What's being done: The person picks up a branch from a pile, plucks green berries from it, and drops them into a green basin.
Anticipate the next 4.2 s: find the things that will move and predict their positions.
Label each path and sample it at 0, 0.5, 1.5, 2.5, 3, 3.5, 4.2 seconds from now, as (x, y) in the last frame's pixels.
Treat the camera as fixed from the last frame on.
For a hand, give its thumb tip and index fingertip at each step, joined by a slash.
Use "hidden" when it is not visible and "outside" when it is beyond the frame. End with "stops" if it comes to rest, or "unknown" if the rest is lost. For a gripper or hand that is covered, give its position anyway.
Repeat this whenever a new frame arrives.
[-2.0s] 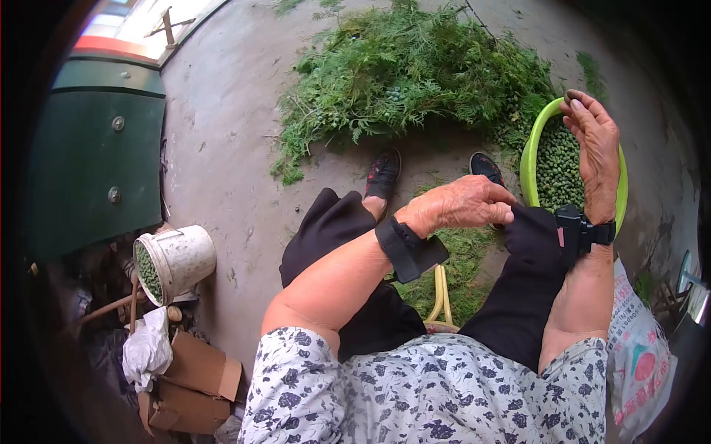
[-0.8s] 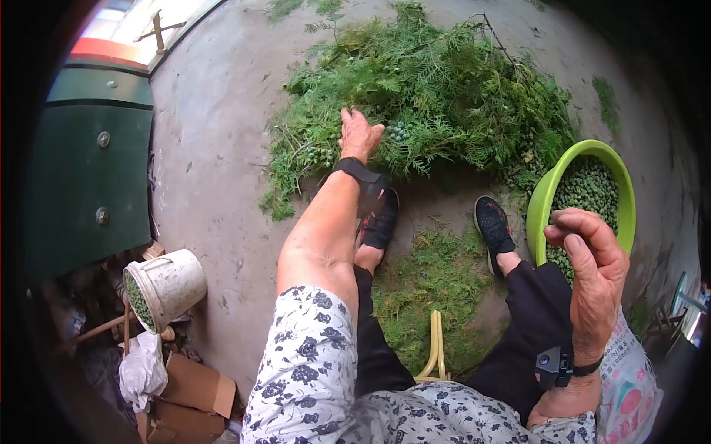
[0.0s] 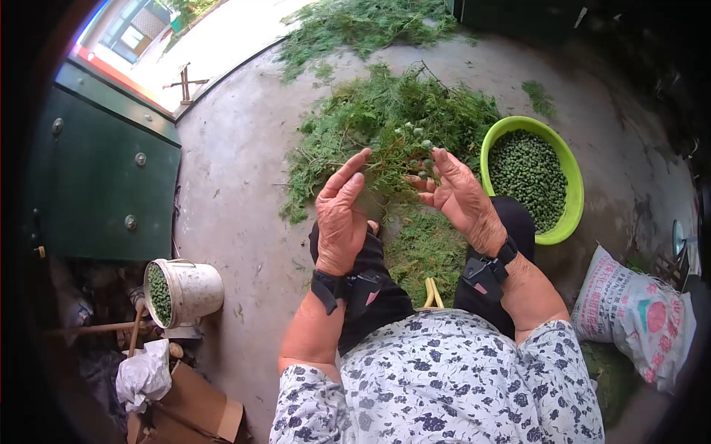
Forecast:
cypress sprig with berries: (394, 159) (440, 271) (458, 280) (438, 254) (442, 257) (435, 254) (431, 250)
left hand: (359, 174)/(361, 153) (410, 295)/(418, 280) (455, 297)/(456, 283) (438, 266)/(441, 251) (449, 265)/(449, 251) (433, 255)/(433, 245) (439, 261)/(441, 249)
right hand: (440, 152)/(421, 149) (467, 265)/(455, 255) (471, 283)/(466, 273) (470, 242)/(473, 232) (462, 248)/(459, 245) (454, 253)/(450, 243) (445, 257)/(447, 245)

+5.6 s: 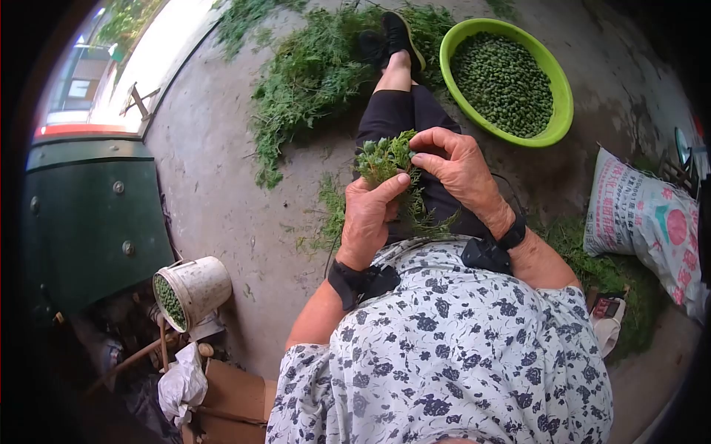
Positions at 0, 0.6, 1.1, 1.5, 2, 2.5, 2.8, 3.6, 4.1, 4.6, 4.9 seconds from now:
cypress sprig with berries: (391, 166) (391, 172) (391, 175) (390, 169) (383, 169) (386, 169) (373, 181) (384, 173) (383, 172) (383, 174) (376, 171)
left hand: (407, 179)/(400, 171) (394, 179)/(394, 173) (392, 177)/(394, 169) (398, 174)/(400, 166) (391, 177)/(391, 168) (401, 174)/(401, 167) (358, 162)/(363, 174) (390, 177)/(388, 172) (392, 177)/(392, 174) (397, 179)/(393, 191) (383, 170)/(385, 172)
right hand: (416, 157)/(414, 147) (413, 151)/(400, 152) (410, 163)/(402, 159) (413, 159)/(411, 155) (418, 166)/(411, 158) (410, 169)/(408, 162) (432, 147)/(423, 142) (410, 174)/(404, 162) (409, 181)/(404, 172) (412, 170)/(404, 176) (417, 163)/(408, 159)

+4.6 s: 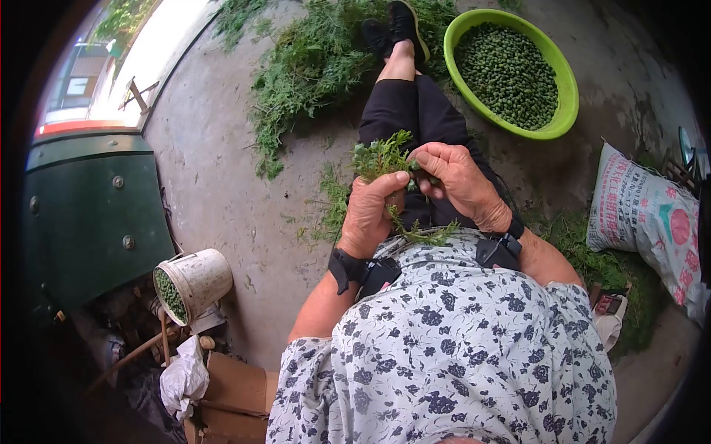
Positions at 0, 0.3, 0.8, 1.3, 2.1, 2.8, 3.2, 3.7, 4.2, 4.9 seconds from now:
cypress sprig with berries: (388, 164) (380, 161) (387, 161) (380, 177) (382, 159) (388, 155) (389, 157) (397, 148) (408, 137) (404, 146)
left hand: (401, 169)/(398, 181) (387, 160)/(389, 162) (400, 168)/(403, 167) (366, 157)/(370, 161) (388, 160)/(391, 157) (410, 170)/(409, 164) (405, 172)/(405, 167) (416, 171)/(411, 153) (414, 180)/(396, 136) (396, 163)/(386, 155)
right hand: (417, 160)/(409, 166) (423, 153)/(414, 149) (409, 171)/(407, 167) (544, 74)/(526, 73) (424, 157)/(417, 148) (410, 162)/(409, 156) (439, 138)/(428, 139) (436, 133)/(427, 129) (412, 155)/(405, 141) (419, 156)/(408, 146)

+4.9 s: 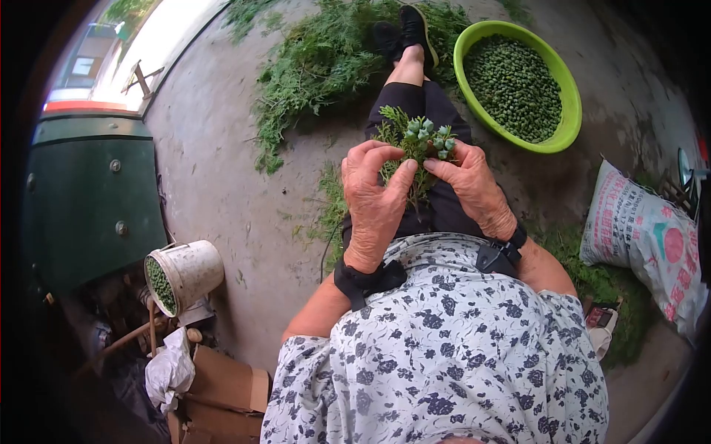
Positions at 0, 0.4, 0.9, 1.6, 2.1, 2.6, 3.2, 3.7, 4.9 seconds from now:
cypress sprig with berries: (416, 150) (411, 159) (416, 168) (410, 170) (408, 177) (393, 168) (391, 162) (398, 167) (398, 169)
left hand: (407, 166)/(398, 157) (395, 166)/(390, 160) (410, 167)/(411, 160) (401, 165)/(413, 159) (411, 169)/(414, 160) (396, 164)/(394, 149) (403, 167)/(407, 159) (404, 174)/(406, 167) (413, 172)/(414, 167)
right hand: (429, 161)/(419, 150) (422, 165)/(412, 153) (422, 166)/(413, 156) (422, 177)/(413, 165) (417, 178)/(414, 155) (422, 174)/(423, 164) (410, 201)/(411, 193) (432, 145)/(424, 144) (438, 153)/(431, 150)

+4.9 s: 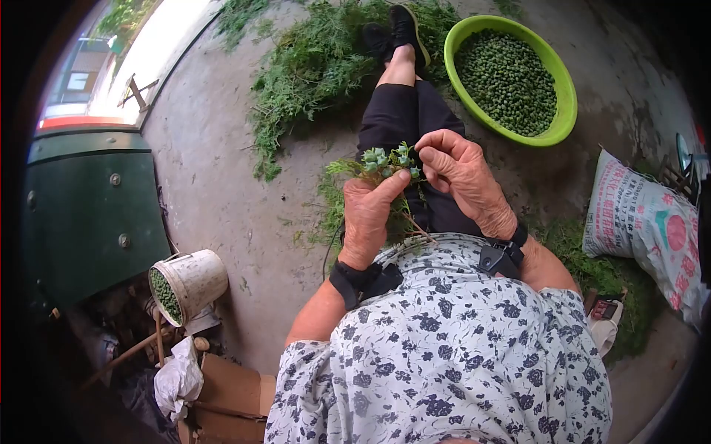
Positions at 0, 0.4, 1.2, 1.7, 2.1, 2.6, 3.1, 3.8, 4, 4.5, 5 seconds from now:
cypress sprig with berries: (389, 172) (387, 173) (392, 173) (393, 174) (393, 174) (386, 175) (396, 177) (401, 178) (400, 178) (411, 177) (416, 179)
handful of green berries: hidden (424, 176) (431, 165) (429, 167) (446, 157) (463, 148) hidden hidden hidden hidden hidden
left hand: (404, 174)/(405, 170) (409, 178)/(412, 170) (414, 180)/(418, 171) (414, 181)/(420, 175) (411, 183)/(411, 181) (405, 181)/(406, 179) (418, 187)/(416, 180) (424, 193)/(424, 174) (427, 192)/(428, 174) (406, 186)/(402, 164) (402, 181)/(400, 161)
right hand: (427, 155)/(421, 151) (426, 146)/(418, 152) (437, 142)/(417, 149) (433, 159)/(416, 148) (425, 166)/(419, 154) (465, 139)/(461, 133) (538, 98)/(520, 95) (434, 146)/(424, 139) (431, 152)/(421, 141) (442, 149)/(433, 138) (443, 144)/(434, 135)

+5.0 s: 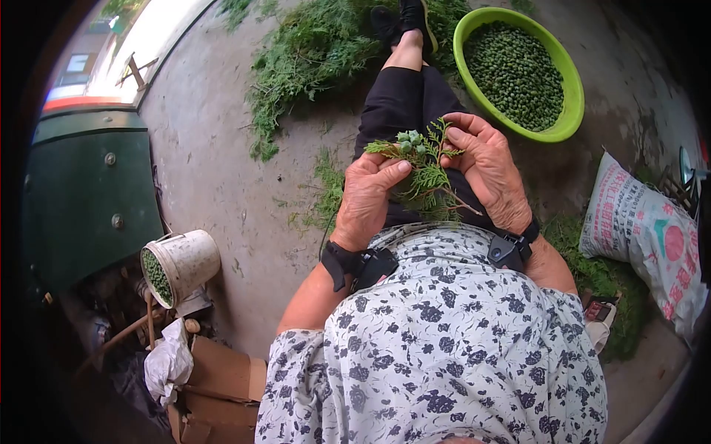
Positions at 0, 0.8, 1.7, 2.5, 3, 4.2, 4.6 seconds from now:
cypress sprig with berries: (421, 163) (412, 153) (412, 159) (416, 159) (405, 156) (406, 146) (413, 128)
left hand: (407, 164)/(405, 144) (397, 150)/(392, 138) (395, 149)/(393, 141) (406, 151)/(413, 154) (392, 150)/(399, 150) (379, 140)/(395, 140) (400, 160)/(394, 138)
right hand: (451, 129)/(443, 120) (428, 154)/(424, 151) (433, 146)/(427, 148) (431, 146)/(424, 148) (428, 158)/(426, 163) (439, 147)/(434, 156) (439, 153)/(430, 151)

